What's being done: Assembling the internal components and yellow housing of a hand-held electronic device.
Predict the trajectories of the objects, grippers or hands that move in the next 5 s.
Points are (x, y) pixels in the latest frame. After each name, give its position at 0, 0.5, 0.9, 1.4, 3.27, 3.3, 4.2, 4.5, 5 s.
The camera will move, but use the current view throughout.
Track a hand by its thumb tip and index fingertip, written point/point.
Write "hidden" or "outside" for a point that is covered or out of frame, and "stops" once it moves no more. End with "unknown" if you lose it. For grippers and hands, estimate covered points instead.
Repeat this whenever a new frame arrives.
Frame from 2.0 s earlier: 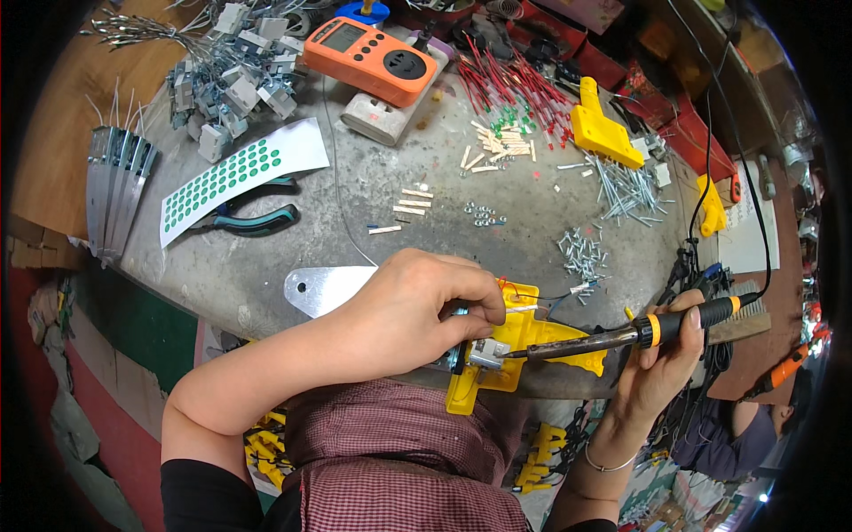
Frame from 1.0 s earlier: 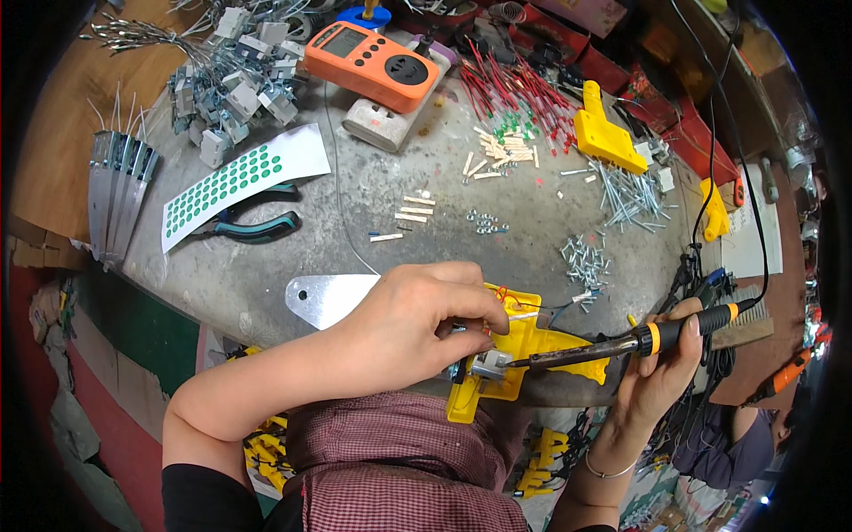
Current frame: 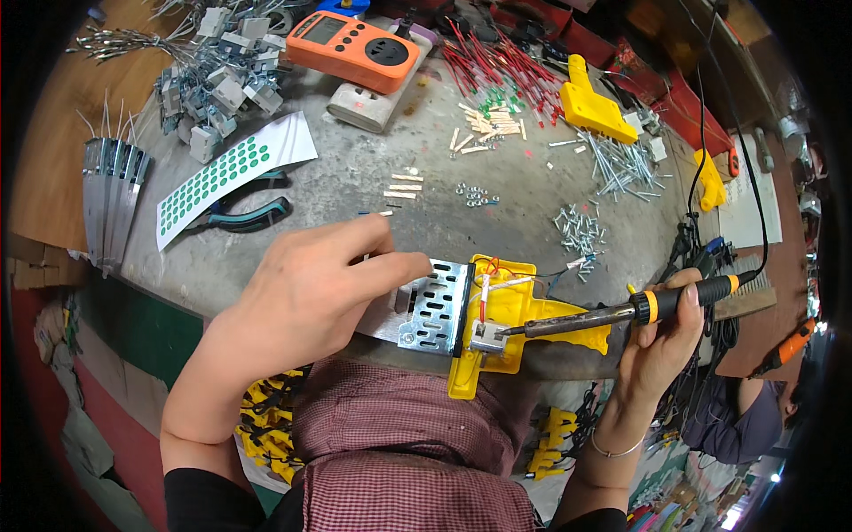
black and orange soldering iron: (646, 307) (646, 310) (645, 308) (645, 309) (646, 305) (651, 304) (661, 311) (672, 303) outside
yellow housing with metal plate: (498, 313) (498, 313) (498, 313) (498, 313) (508, 336) (509, 336) (511, 332) (514, 324) (519, 326)
thin solder wire: (329, 180) (324, 192) (329, 190) (335, 190) (311, 212) stops
left hand: (383, 286)/(412, 271) (459, 320)/(475, 305) (463, 323)/(481, 308) (463, 327)/(482, 311) (503, 314)/(506, 300) (503, 314)/(506, 301) (502, 315)/(498, 299) (502, 313)/(501, 297) (497, 325)/(500, 306)
right hand: (696, 285)/(672, 284) (698, 288)/(673, 286) (695, 287)/(670, 287) (695, 286)/(669, 286) (692, 281)/(670, 279) (696, 281)/(674, 279) (712, 290)/(686, 291) (724, 282)/(701, 280) (543, 12)/outside

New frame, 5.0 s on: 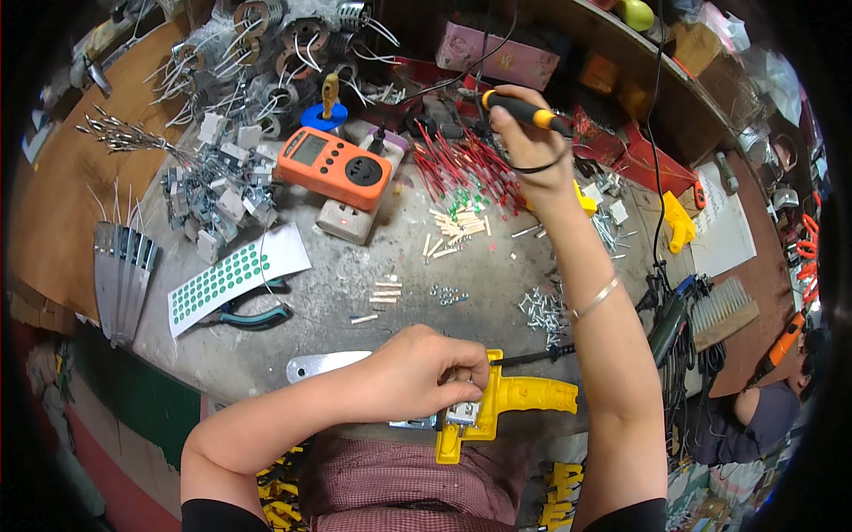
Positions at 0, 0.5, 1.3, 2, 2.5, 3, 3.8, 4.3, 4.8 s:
black and orange soldering iron: (495, 101) (472, 110) stops
yellow housing with metal plate: (489, 398) (482, 393) (487, 395) (485, 390) (480, 386) (462, 387) (475, 383) stops
left hand: (472, 398)/(474, 383) (474, 389)/(476, 376) (473, 399)/(475, 383) (471, 403)/(470, 392) (456, 382)/(456, 366) (443, 380)/(454, 371) (454, 408)/(454, 389) (455, 415)/(450, 395) (447, 413)/(455, 393)
right hand: (497, 113)/(499, 94) (541, 263)/(541, 225) (463, 430)/(477, 394) stops

